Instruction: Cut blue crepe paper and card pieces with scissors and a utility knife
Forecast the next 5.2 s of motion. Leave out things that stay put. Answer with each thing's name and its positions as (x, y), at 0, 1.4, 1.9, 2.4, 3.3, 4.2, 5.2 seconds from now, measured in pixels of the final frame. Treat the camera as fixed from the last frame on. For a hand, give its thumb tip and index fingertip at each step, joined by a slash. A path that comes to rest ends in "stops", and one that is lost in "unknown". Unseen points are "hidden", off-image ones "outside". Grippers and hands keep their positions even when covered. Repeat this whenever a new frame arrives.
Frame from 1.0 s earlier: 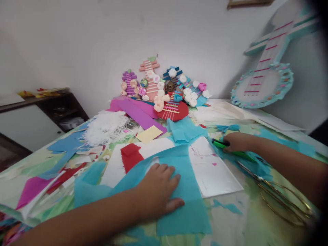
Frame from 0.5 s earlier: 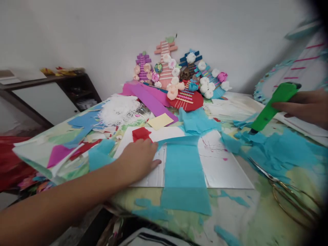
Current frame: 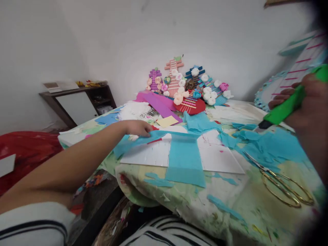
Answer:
green and black utility knife: (292, 103) (199, 99) (209, 80) (197, 101) (194, 119) (193, 122) (192, 125)
turquoise crepe paper sheet with long strip: (182, 154) (160, 147) (160, 147) (160, 147) (177, 147) (181, 150) (183, 150)
left hand: (148, 135)/(148, 136) (193, 128)/(185, 119) (189, 110)/(193, 114) (169, 133)/(162, 133) (178, 161)/(178, 149) (178, 170)/(181, 152) (177, 172)/(182, 152)

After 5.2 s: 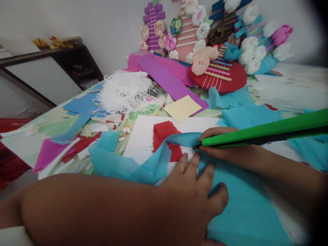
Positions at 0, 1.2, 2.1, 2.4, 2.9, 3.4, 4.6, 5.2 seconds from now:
green and black utility knife: (266, 132) (273, 123) (278, 128) (277, 121) (275, 123) (274, 119) (278, 122) (278, 118)
left hand: outside/(228, 186) outside/(228, 186) (218, 238)/(227, 186) (210, 219)/(227, 187) (221, 244)/(226, 187) (211, 224)/(225, 186) outside/(224, 187) outside/(226, 187)
right hand: (202, 148)/(199, 144) (205, 148)/(206, 146) (210, 148)/(209, 147) (213, 146)/(211, 143) (214, 147)/(214, 145) (216, 145)/(216, 144) (218, 149)/(219, 146) (218, 146)/(220, 143)

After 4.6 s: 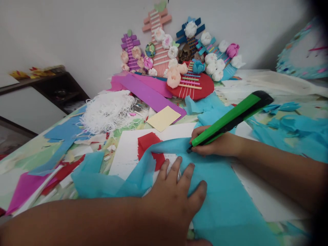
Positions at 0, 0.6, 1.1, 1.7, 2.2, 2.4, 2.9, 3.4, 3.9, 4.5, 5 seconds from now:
green and black utility knife: (230, 120) (229, 117) (233, 118) (232, 119) (230, 116) (233, 121) (243, 120) (251, 128) (242, 118) (245, 119) (248, 117)
left hand: outside/(206, 185) outside/(207, 184) (210, 245)/(206, 184) outside/(207, 184) outside/(207, 185) (209, 242)/(207, 184) outside/(206, 184) (211, 245)/(205, 184) outside/(206, 185) (205, 236)/(206, 184) (203, 222)/(207, 184)
right hand: (193, 150)/(194, 147) (193, 148)/(196, 145) (195, 149)/(196, 146) (195, 151)/(196, 148) (195, 149)/(191, 143) (197, 151)/(193, 148) (199, 149)/(195, 144) (201, 153)/(194, 149) (201, 148)/(196, 144) (200, 150)/(196, 148) (203, 148)/(199, 145)

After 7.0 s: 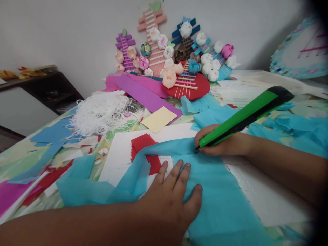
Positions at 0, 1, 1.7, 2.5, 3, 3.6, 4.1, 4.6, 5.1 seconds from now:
green and black utility knife: (243, 118) (240, 113) (242, 114) (240, 112) (240, 113) (239, 113) (238, 111) stops
left hand: (190, 225)/(201, 187) outside/(201, 188) (195, 239)/(201, 187) unknown
right hand: (201, 151)/(197, 148) (202, 148)/(200, 144) (204, 149)/(201, 145) (206, 147)/(203, 144) (207, 147)/(204, 144) (208, 150)/(205, 147) (208, 147)/(206, 144) (209, 146)/(206, 143) (209, 144)/(206, 143)

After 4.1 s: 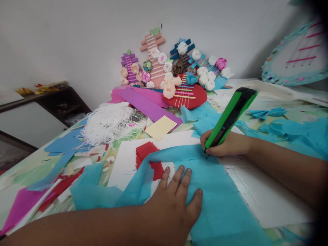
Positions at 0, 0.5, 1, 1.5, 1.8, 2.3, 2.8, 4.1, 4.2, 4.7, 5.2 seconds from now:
green and black utility knife: (230, 119) (230, 118) (230, 117) (230, 122) (228, 118) (243, 119) (244, 122) (245, 120) (244, 120) (242, 122) (242, 122)
left hand: (194, 234)/(202, 192) (195, 234)/(201, 192) (194, 230)/(202, 193) (195, 235)/(203, 193) (197, 234)/(203, 193) (195, 232)/(202, 193) (194, 234)/(202, 193) (197, 228)/(202, 194) (197, 227)/(201, 193) (195, 234)/(202, 194) (197, 224)/(201, 193)
right hand: (207, 153)/(205, 150) (207, 151)/(205, 149) (207, 150)/(205, 148) (207, 156)/(204, 154) (207, 151)/(205, 148) (210, 152)/(208, 149) (210, 155)/(207, 152) (213, 152)/(210, 150) (214, 152)/(211, 150) (214, 156)/(211, 153) (215, 157)/(212, 155)

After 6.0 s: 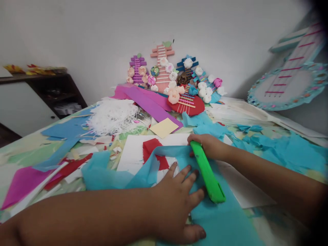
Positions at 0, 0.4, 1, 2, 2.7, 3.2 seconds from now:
green and black utility knife: (207, 171) (216, 179) (213, 172) (223, 177) (230, 182) (228, 187)
right hand: (190, 155)/(189, 147) (192, 154)/(194, 150) (194, 151)/(195, 146) (205, 155)/(207, 151) (209, 157)/(211, 153) (209, 159)/(210, 157)

